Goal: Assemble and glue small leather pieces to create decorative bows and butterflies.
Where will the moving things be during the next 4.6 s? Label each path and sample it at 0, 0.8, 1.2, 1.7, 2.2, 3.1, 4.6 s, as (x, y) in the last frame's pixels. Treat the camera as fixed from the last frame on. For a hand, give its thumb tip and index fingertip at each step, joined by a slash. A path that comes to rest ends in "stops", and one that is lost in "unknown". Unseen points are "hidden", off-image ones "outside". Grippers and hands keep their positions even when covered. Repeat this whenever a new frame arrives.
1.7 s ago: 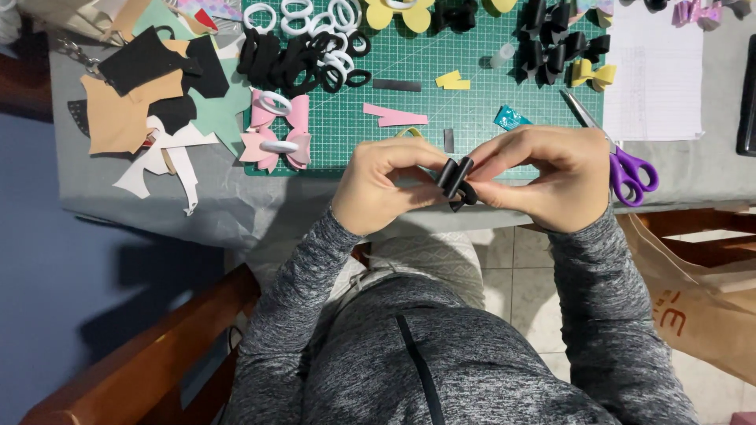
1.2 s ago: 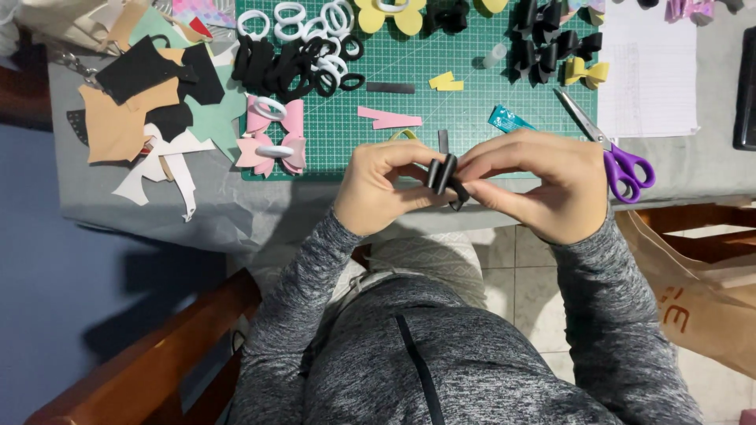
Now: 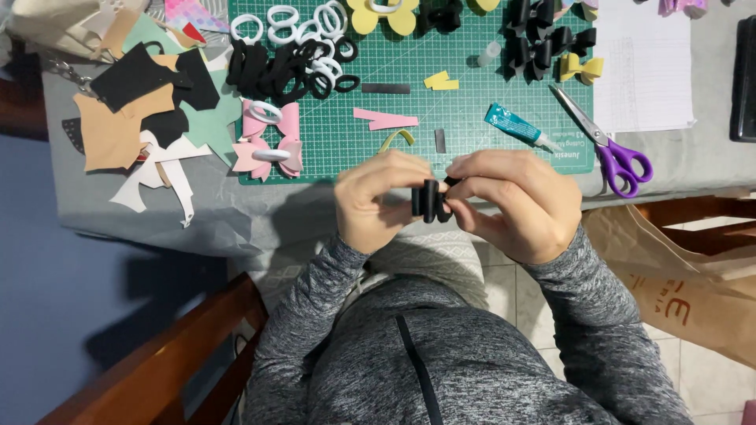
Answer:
black bow with hair elastic: (431, 202) (440, 226) (441, 227) (446, 227) (448, 229) (452, 232) (435, 226)
teal glue tube: (517, 126) (514, 115) (606, 133) (531, 182) (529, 185) (538, 187) (627, 123)
left hand: (444, 204)/(435, 185) (437, 225)/(445, 230) (436, 227)/(446, 231) (438, 226)/(451, 231) (441, 226)/(453, 230) (450, 227)/(459, 231) (449, 232)/(437, 220)
right hand: (449, 193)/(463, 184) (519, 122)/(526, 116) (665, 109)/(628, 111) (559, 174)/(543, 162) (545, 183)/(535, 173) (540, 194)/(539, 171) (693, 100)/(660, 96)

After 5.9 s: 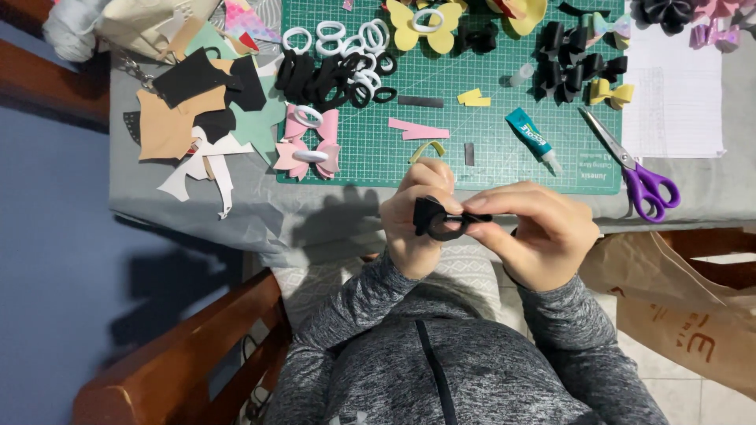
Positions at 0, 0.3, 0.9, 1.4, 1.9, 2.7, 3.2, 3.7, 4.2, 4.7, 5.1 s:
black bow with hair elastic: (445, 220) (443, 220) (450, 216) (458, 223) (445, 198) (417, 191) (430, 208) (434, 218) stops
short black leather strip: (469, 153) (469, 153) (469, 153) (469, 153) (469, 153) (468, 150) (497, 220) (464, 227) stops
left hand: (462, 228)/(456, 210) (463, 235)/(461, 212) (457, 234)/(464, 211) (469, 239)/(471, 215) (452, 210)/(451, 198) (425, 203)/(423, 191) (442, 217)/(436, 199) (443, 226)/(441, 205) (445, 221)/(440, 200) (446, 217)/(442, 202) (446, 215)/(441, 200)
right hand: (468, 221)/(483, 198) (470, 224)/(489, 219) (479, 229)/(490, 224) (468, 245)/(497, 231) (518, 190)/(542, 171) (469, 155)/(478, 137) (510, 217)/(527, 214) (466, 229)/(508, 245) (458, 223)/(505, 248) (457, 230)/(509, 257) (460, 228)/(515, 258)

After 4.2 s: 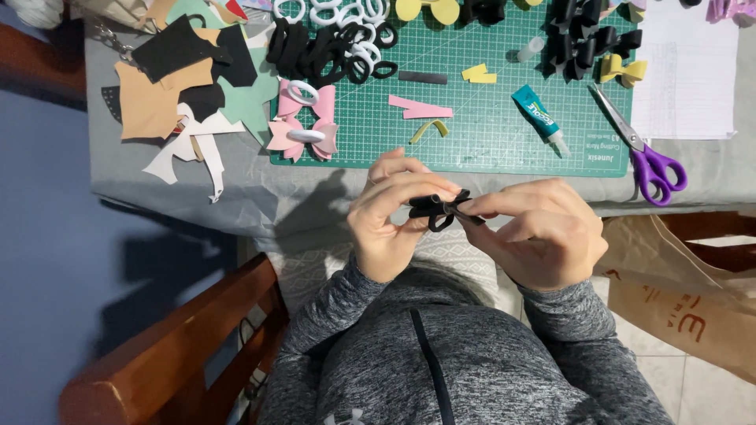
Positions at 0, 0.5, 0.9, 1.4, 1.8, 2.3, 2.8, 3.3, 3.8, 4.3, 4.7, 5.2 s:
black bow with hair elastic: (439, 209) (444, 209) (441, 207) (441, 205) (442, 208) (435, 202) (432, 205) (435, 224) (437, 226) (440, 223) stops
short black leather strip: (465, 215) (468, 218) (469, 216) (468, 217) (472, 215) (464, 212) (493, 227) (495, 241) (473, 243) (468, 237) stops
left hand: (452, 214)/(447, 191) (452, 209)/(449, 193) (452, 206)/(447, 191) (450, 204)/(449, 191) (440, 204)/(447, 191) (441, 199)/(439, 190) (451, 209)/(442, 198) (453, 224)/(443, 217) (453, 226)/(445, 219) (447, 213)/(449, 211) (452, 221)/(448, 211) (446, 215)/(445, 210)
right hand: (464, 216)/(516, 244) (464, 223)/(520, 254) (467, 221)/(527, 255) (466, 220)/(523, 254) (469, 217)/(526, 249) (465, 216)/(518, 243) (496, 236)/(556, 237) (494, 252)/(568, 267) (471, 239)/(531, 283) (468, 232)/(523, 275) (467, 234)/(524, 274) (470, 232)/(520, 266)

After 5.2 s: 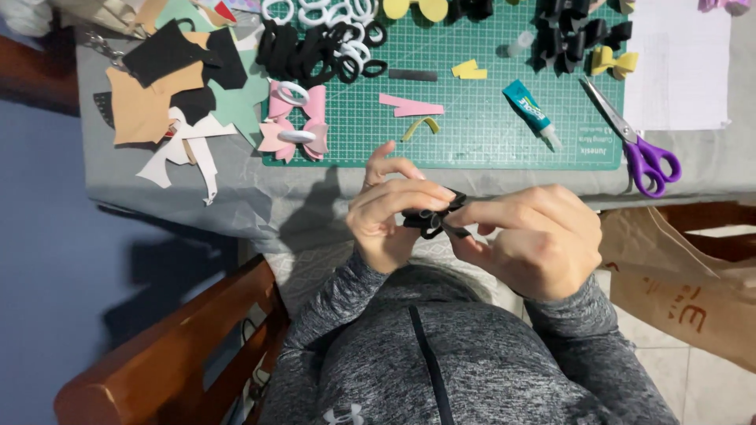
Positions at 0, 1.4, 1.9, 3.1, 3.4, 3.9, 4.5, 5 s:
black bow with hair elastic: (432, 216) (385, 213) (381, 215) (384, 214) (385, 212) (391, 208) (404, 209) (407, 210)
short black leather strip: (456, 229) (461, 57) stops
black leather bow: (470, 8) (470, 8) (470, 8) (481, 14) (472, 99) (452, 138) stops
left hand: (439, 211)/(438, 206) (400, 211)/(392, 204) (393, 210)/(385, 203) (394, 210)/(387, 203) (393, 208)/(388, 201) (403, 207)/(395, 197) (413, 208)/(410, 201) (419, 209)/(412, 200)
right hand: (462, 227)/(511, 260) (494, 80)/(493, 70) (446, 152)/(443, 137) (491, 50)/(493, 17) (494, 123)/(491, 96) (532, 261)/(529, 229) (586, 246)/(598, 234) unknown

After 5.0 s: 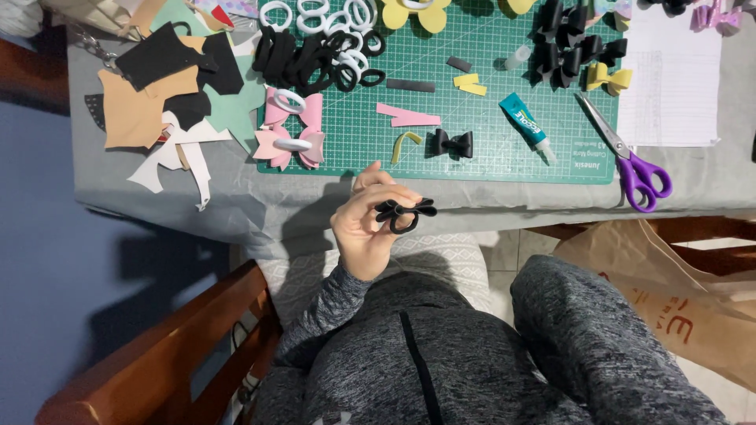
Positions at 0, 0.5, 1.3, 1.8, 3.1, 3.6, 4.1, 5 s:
black bow with hair elastic: (405, 214) (410, 204) (421, 218) (418, 221) (402, 206) (404, 207) (408, 202) (407, 199)
long black leather strip: (410, 85) (410, 85) (410, 85) (410, 85) (405, 81) (437, 112) (474, 148) (484, 147)
left hand: (417, 213)/(410, 204) (424, 204)/(417, 195) (433, 224)/(430, 209) (430, 226)/(427, 213) (414, 210)/(414, 204) (414, 211)/(413, 203) (416, 209)/(418, 201) (416, 206)/(416, 195)

